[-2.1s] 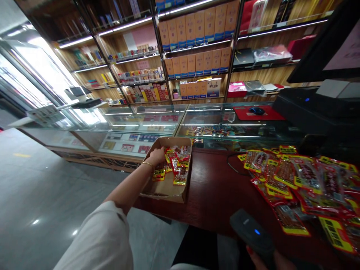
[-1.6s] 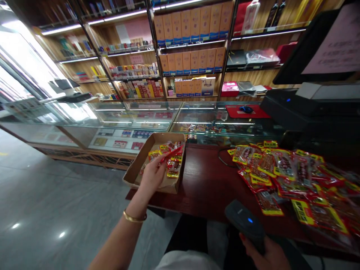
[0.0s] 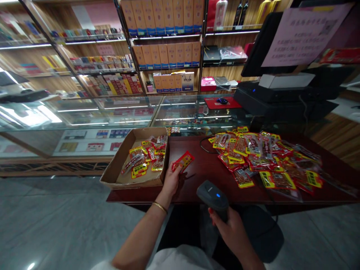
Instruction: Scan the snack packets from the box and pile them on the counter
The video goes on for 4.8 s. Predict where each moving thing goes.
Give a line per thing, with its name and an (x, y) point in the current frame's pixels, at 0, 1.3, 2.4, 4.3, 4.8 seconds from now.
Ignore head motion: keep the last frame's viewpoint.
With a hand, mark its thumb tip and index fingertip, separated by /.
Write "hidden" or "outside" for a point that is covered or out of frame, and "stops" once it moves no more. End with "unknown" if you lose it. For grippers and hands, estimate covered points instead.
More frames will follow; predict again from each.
handheld barcode scanner: (213, 198) (221, 205) (219, 203) hidden hidden
small red snack packet: (183, 161) (181, 164) (181, 164) (230, 134) hidden
clear snack packet: (132, 162) (132, 162) (132, 162) (132, 162) (155, 164)
left hand: (182, 165)/(179, 163) (181, 162)/(185, 159) (182, 162)/(185, 160) (230, 141)/(228, 135) (140, 163)/(139, 156)
right hand: (210, 209)/(211, 214) (217, 215)/(217, 220) (215, 214)/(216, 217) unknown

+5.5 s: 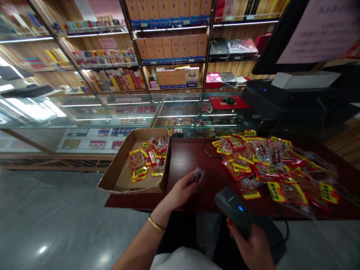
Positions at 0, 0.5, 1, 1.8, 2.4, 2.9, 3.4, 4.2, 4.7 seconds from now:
handheld barcode scanner: (235, 209) (227, 212) (231, 211) (232, 209) (241, 213) (233, 211) (227, 209) (231, 208) (231, 208)
clear snack packet: (196, 177) (193, 182) (193, 183) (192, 183) (230, 146) hidden hidden hidden hidden
yellow-ended snack packet: (137, 160) (137, 160) (137, 160) (137, 160) (137, 160) (136, 160) (132, 145) (197, 176) (196, 179)
left hand: (199, 184)/(199, 170) (196, 192)/(201, 175) (195, 192)/(202, 176) (196, 183)/(198, 172) (229, 149)/(226, 142) (140, 160)/(133, 158) (134, 153)/(132, 149) (196, 184)/(199, 169) (192, 188)/(197, 168)
right hand: (228, 221)/(227, 224) (225, 224)/(224, 223) (228, 224)/(226, 223) (230, 220)/(228, 222) (238, 223)/(237, 227) unknown

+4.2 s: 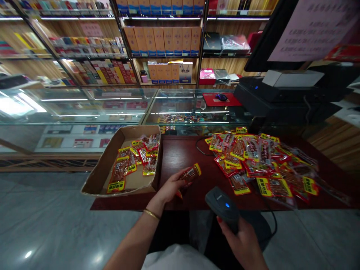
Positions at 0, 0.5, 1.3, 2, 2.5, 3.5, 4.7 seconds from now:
yellow-ended snack packet: (189, 175) (188, 178) (215, 156) (238, 148) stops
yellow-ended snack packet: (119, 174) (119, 174) (119, 174) (119, 174) (127, 168) (140, 159) (183, 188)
left hand: (188, 184)/(191, 168) (184, 187)/(190, 167) (213, 157)/(213, 149) (138, 157)/(138, 154) unknown

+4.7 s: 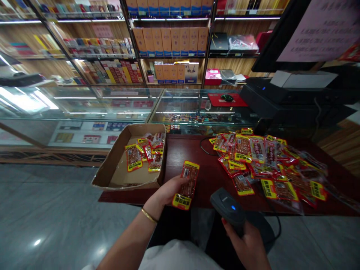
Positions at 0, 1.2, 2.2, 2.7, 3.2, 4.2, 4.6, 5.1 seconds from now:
handheld barcode scanner: (228, 208) (223, 210) (226, 208) (218, 211) (221, 210) (231, 211) (229, 210) (228, 211)
yellow-ended snack packet: (186, 184) (187, 180) (243, 147) stops
small red snack packet: hidden hidden hidden hidden (145, 156) (190, 183) (192, 183) (193, 183)
left hand: (192, 179)/(193, 178) (193, 177)/(194, 167) (154, 152)/(154, 143) (148, 161)/(153, 142) (142, 163)/(144, 161) (184, 189)/(186, 176) (189, 193)/(187, 180) (185, 190)/(186, 182)
right hand: (224, 219)/(223, 220) (223, 222)/(218, 213) (221, 220)/(220, 215) (217, 223)/(215, 215) (219, 222)/(217, 216) (227, 223)/(224, 218) stops

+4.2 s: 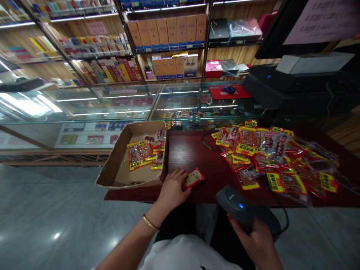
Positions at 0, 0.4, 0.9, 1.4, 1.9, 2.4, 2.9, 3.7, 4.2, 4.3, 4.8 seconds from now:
handheld barcode scanner: (235, 205) (233, 205) (232, 206) (232, 197) (231, 193) (233, 192) (233, 191) (248, 201) (241, 199) (239, 199) (232, 198)
small red snack packet: (193, 178) (195, 178) (196, 179) (199, 154) (197, 148) (200, 149) (200, 151) (245, 138) (263, 145) stops
left hand: (187, 185)/(188, 173) (193, 189)/(189, 176) (188, 186)/(188, 178) (199, 150)/(198, 150) (199, 148)/(197, 143) (201, 149)/(200, 143) (201, 150)/(200, 144) (246, 137)/(245, 136) (152, 141)/(151, 140) (149, 143)/(147, 143) (151, 154)/(148, 152)
right hand: (231, 218)/(229, 212) (229, 217)/(227, 211) (229, 218)/(226, 212) (229, 210)/(225, 207) (227, 203)/(226, 202) (228, 200)/(229, 200) (229, 200)/(229, 199) (243, 209)/(241, 206) (233, 210)/(235, 211) (232, 210)/(233, 210) (227, 210)/(228, 207)

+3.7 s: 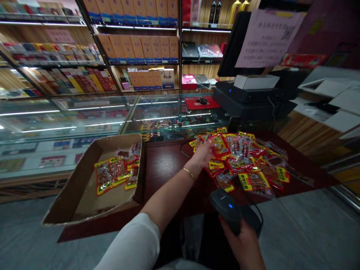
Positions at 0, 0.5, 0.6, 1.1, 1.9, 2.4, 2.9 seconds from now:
handheld barcode scanner: (226, 208) (221, 207) (219, 207) (212, 208) (216, 207) (207, 214) (204, 212)
small red snack packet: (218, 146) (233, 150) stops
yellow-ended snack packet: hidden hidden hidden (111, 170) (134, 172) (177, 176) (176, 177)
left hand: (218, 145)/(217, 144) (125, 158)/(125, 157) (122, 161)/(121, 161) (127, 172)/(123, 171) (122, 183)/(126, 171) (172, 181)/(174, 174) (171, 182)/(173, 175)
right hand: (222, 218)/(221, 214) (214, 220)/(217, 220) (213, 220)/(216, 220) (208, 222)/(210, 218) (211, 220)/(214, 222) (205, 228)/(204, 223) (203, 226)/(201, 219)

